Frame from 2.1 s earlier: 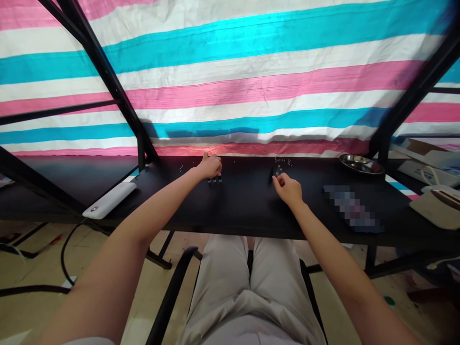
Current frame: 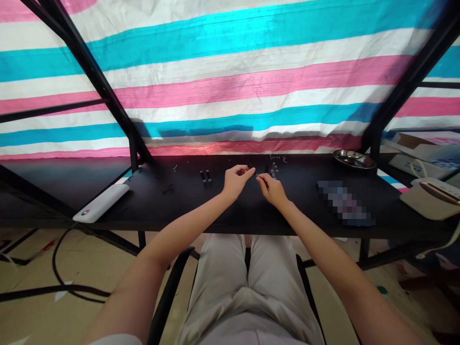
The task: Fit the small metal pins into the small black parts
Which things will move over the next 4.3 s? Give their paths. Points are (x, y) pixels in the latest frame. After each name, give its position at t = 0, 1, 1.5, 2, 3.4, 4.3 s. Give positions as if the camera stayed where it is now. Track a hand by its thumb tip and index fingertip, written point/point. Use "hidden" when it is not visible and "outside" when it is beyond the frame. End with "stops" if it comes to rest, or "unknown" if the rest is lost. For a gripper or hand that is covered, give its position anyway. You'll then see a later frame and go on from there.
small black part: (249, 170) (253, 176) (265, 178) (265, 179) (265, 180) hidden
small black part: (208, 175) (208, 175) (208, 175) (208, 175) (208, 176) (254, 177)
small metal pin: (258, 177) (269, 178) (275, 179) (275, 181) hidden hidden
left hand: (255, 169)/(251, 172) (257, 177)/(254, 177) (268, 180)/(265, 180) (268, 182)/(265, 181) (209, 175)/(212, 173) (250, 175)/(251, 174)
right hand: (259, 180)/(256, 180) (268, 180)/(268, 180) (275, 180)/(277, 181) (275, 181)/(277, 182) (276, 172)/(281, 174) (261, 182)/(258, 181)

